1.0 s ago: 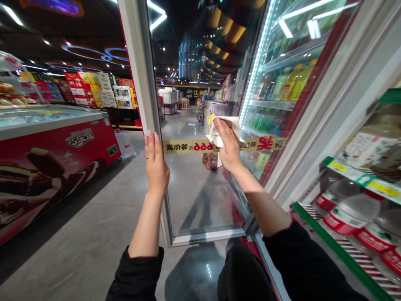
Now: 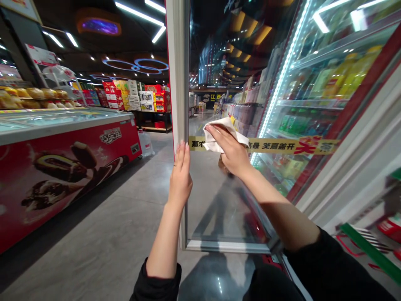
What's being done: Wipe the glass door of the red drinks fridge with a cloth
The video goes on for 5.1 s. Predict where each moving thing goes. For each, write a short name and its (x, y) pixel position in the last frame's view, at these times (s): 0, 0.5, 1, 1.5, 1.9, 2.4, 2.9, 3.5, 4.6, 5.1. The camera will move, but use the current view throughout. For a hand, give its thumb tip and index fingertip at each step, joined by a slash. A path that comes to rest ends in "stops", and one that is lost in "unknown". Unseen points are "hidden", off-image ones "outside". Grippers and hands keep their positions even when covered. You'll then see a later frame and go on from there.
white cloth: (224, 135) (217, 143) (213, 149) (217, 149) (216, 158) (232, 142) (219, 154) (226, 156) (245, 152) (265, 151)
glass fridge door with yellow strip: (241, 124) (241, 127) (242, 129) (245, 125) (245, 126) (244, 127) (242, 128) (242, 129) (247, 128) (249, 128)
left hand: (180, 172)/(188, 147) (180, 171)/(187, 154) (180, 172)/(185, 155) (182, 177)/(186, 158) (181, 176)/(187, 158) (181, 177)/(187, 159) (180, 177)/(187, 158) (180, 177)/(187, 159) (209, 171)/(210, 152) (209, 170)/(208, 150)
right hand: (225, 147)/(204, 125) (218, 151)/(196, 134) (212, 156)/(191, 140) (218, 158)/(199, 141) (220, 162)/(200, 148) (219, 154)/(214, 134) (214, 163)/(202, 149) (219, 165)/(210, 149) (237, 164)/(232, 144) (251, 161)/(255, 139)

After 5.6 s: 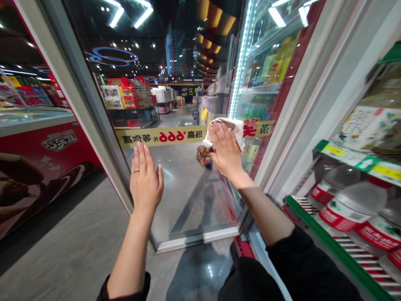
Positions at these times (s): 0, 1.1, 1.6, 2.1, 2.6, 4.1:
white cloth: (224, 134) (246, 145) (230, 145) (234, 144) (246, 138) (258, 155)
left hand: (160, 166)/(146, 145) (188, 166)/(180, 135) (190, 164)/(179, 135) stops
right hand: (214, 147)/(210, 123) (241, 141)/(234, 136) (235, 141)/(222, 136) (237, 144)/(225, 140) (252, 138)/(238, 134) (264, 150)/(259, 141)

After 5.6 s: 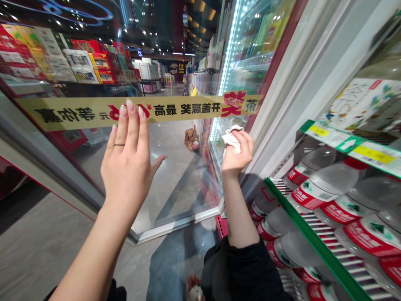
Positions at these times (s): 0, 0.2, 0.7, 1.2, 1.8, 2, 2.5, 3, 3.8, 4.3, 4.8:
white cloth: (232, 139) (225, 128) (220, 129) (225, 131) (210, 136) (217, 123) (205, 129) (210, 136) (209, 128) (193, 128) (170, 136)
glass fridge door with yellow strip: (157, 90) (157, 90) (156, 88) (155, 89) (151, 88) (152, 88) (149, 88) (146, 89) (145, 89) (136, 89) (133, 89)
left hand: (163, 151)/(143, 107) (165, 151)/(145, 107) (163, 152)/(144, 108) (164, 152)/(146, 108) (165, 149)/(145, 108) (164, 149)/(145, 108) (164, 148)/(144, 108) (164, 151)/(144, 110) (156, 153)/(139, 115) (9, 155)/outside (27, 163)/outside
right hand: (232, 141)/(228, 130) (229, 135)/(222, 123) (216, 133)/(214, 120) (223, 131)/(221, 119) (208, 138)/(204, 129) (212, 129)/(208, 116) (198, 136)/(192, 126) (203, 135)/(197, 128) (202, 137)/(197, 119) (189, 137)/(184, 118) (162, 147)/(151, 131)

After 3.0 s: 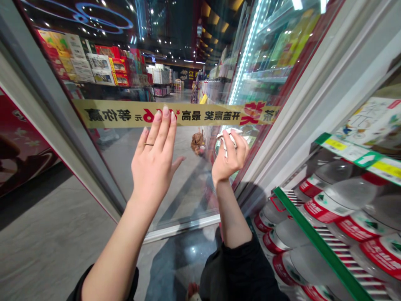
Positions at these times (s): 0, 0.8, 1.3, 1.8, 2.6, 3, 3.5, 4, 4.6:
white cloth: (228, 141) (228, 134) (216, 133) (193, 138) (136, 135) (134, 125) (124, 124) (137, 129) (128, 154)
glass fridge door with yellow strip: (180, 95) (179, 96) (174, 95) (170, 95) (152, 95) (152, 96) (153, 98) (151, 103) (150, 104)
left hand: (187, 151)/(176, 113) (180, 153)/(171, 118) (69, 143)/(38, 104) (77, 152)/(49, 114) (85, 165)/(34, 138) (92, 173)/(54, 151) (95, 173)/(57, 152) stops
right hand: (222, 140)/(216, 133) (220, 141)/(217, 124) (210, 140)/(208, 122) (184, 147)/(177, 132) (133, 150)/(113, 134) (127, 143)/(109, 127) (115, 142)/(89, 126) (127, 145)/(110, 131) (126, 163)/(99, 153)

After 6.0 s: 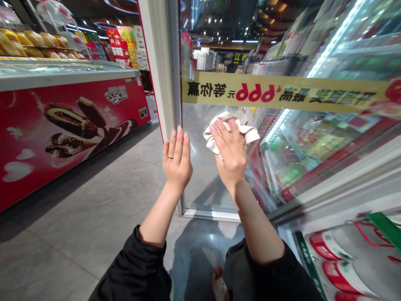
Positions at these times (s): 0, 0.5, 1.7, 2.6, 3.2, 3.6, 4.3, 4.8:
white cloth: (230, 133) (246, 132) (247, 141) (279, 135) (276, 139) (283, 141) (280, 135) (292, 134)
glass fridge door with yellow strip: (261, 77) (265, 75) (267, 75) (268, 75) (273, 74) (273, 74) (283, 74) (285, 75)
left hand: (180, 153)/(183, 132) (180, 148)/(183, 129) (204, 132)/(185, 108) (203, 136)/(187, 110) (200, 142)/(184, 117) (201, 141)/(185, 116) (238, 156)/(244, 128) (255, 154)/(269, 125)
right hand: (223, 145)/(209, 127) (235, 144)/(228, 124) (248, 150)/(233, 136) (268, 147)/(265, 123) (265, 149)/(264, 126) (271, 150)/(271, 130) (269, 148)/(268, 124) (282, 148)/(288, 124)

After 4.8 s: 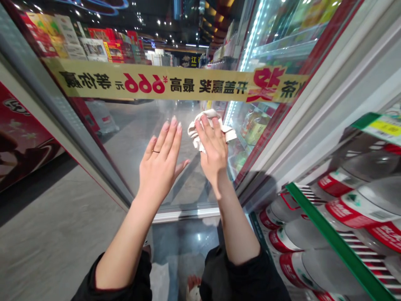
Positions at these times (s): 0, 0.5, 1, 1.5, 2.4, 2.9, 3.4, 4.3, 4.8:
white cloth: (210, 130) (230, 135) (246, 132) (247, 127) (266, 130) (263, 133) (245, 144) (231, 140) (218, 139)
glass fridge door with yellow strip: (179, 69) (180, 69) (185, 66) (188, 64) (192, 66) (192, 68) (189, 68) (173, 69) (169, 70)
left hand: (185, 156)/(179, 125) (196, 154)/(186, 122) (209, 149)/(217, 118) (204, 148)/(214, 115) (225, 141)/(240, 108) (222, 143)/(240, 107) (207, 155)/(204, 120) (179, 156)/(162, 120) (174, 156)/(161, 121)
right hand: (209, 144)/(200, 121) (225, 147)/(225, 125) (235, 145)/(242, 119) (238, 142)/(244, 112) (254, 146)/(268, 121) (251, 150)/(263, 123) (240, 157)/(244, 132) (224, 154)/(224, 131) (212, 152)/(205, 130)

